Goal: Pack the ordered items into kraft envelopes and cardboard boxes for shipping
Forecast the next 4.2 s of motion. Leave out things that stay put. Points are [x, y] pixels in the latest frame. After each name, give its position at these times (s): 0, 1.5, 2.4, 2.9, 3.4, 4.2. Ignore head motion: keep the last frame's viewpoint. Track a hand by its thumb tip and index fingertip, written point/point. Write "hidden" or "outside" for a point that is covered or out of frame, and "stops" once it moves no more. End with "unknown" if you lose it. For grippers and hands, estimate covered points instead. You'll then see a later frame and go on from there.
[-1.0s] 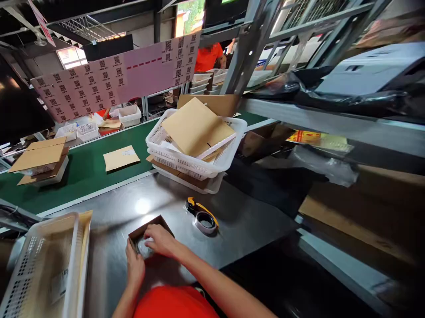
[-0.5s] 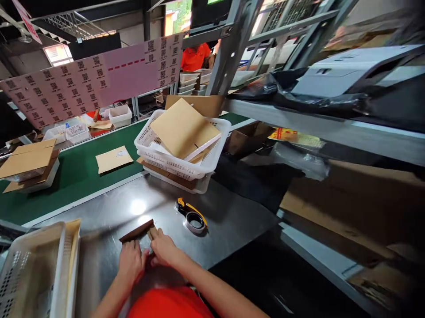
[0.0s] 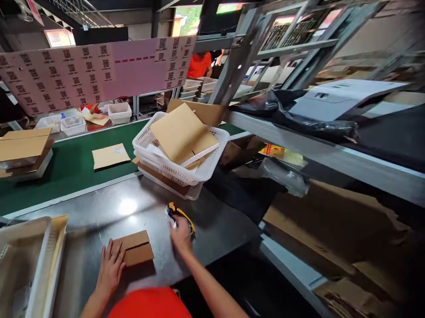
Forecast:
small brown cardboard box: [134, 250] hidden [119, 270] [118, 271] [117, 275] [127, 263]
yellow tape dispenser: [181, 221] [135, 265] [128, 266] [124, 264] [114, 270] [170, 279]
right hand: [167, 224]/[166, 220] [151, 278]/[135, 259] [150, 278]/[131, 263] [145, 272]/[130, 260] [132, 277]/[121, 261] [188, 303]/[168, 284]

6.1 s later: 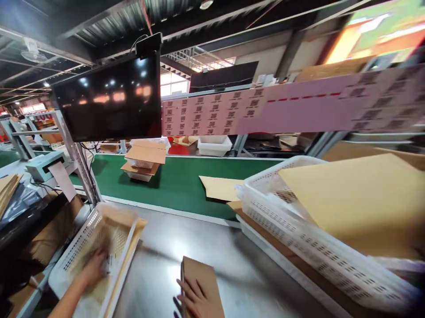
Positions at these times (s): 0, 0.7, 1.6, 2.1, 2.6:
small brown cardboard box: [201, 285] [214, 297] stops
white shipping label: hidden [193, 308] outside outside outside

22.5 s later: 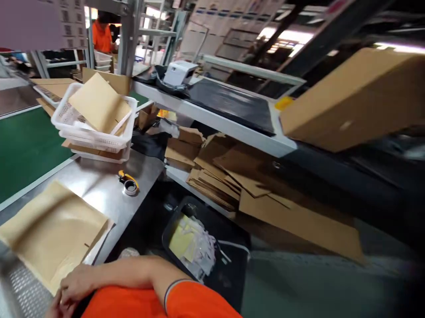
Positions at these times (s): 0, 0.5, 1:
white adhesive backing strip: [93, 250] [153, 229] hidden
right hand: [63, 294]/[66, 298] [164, 216]/[163, 216] [163, 224]/[162, 212]

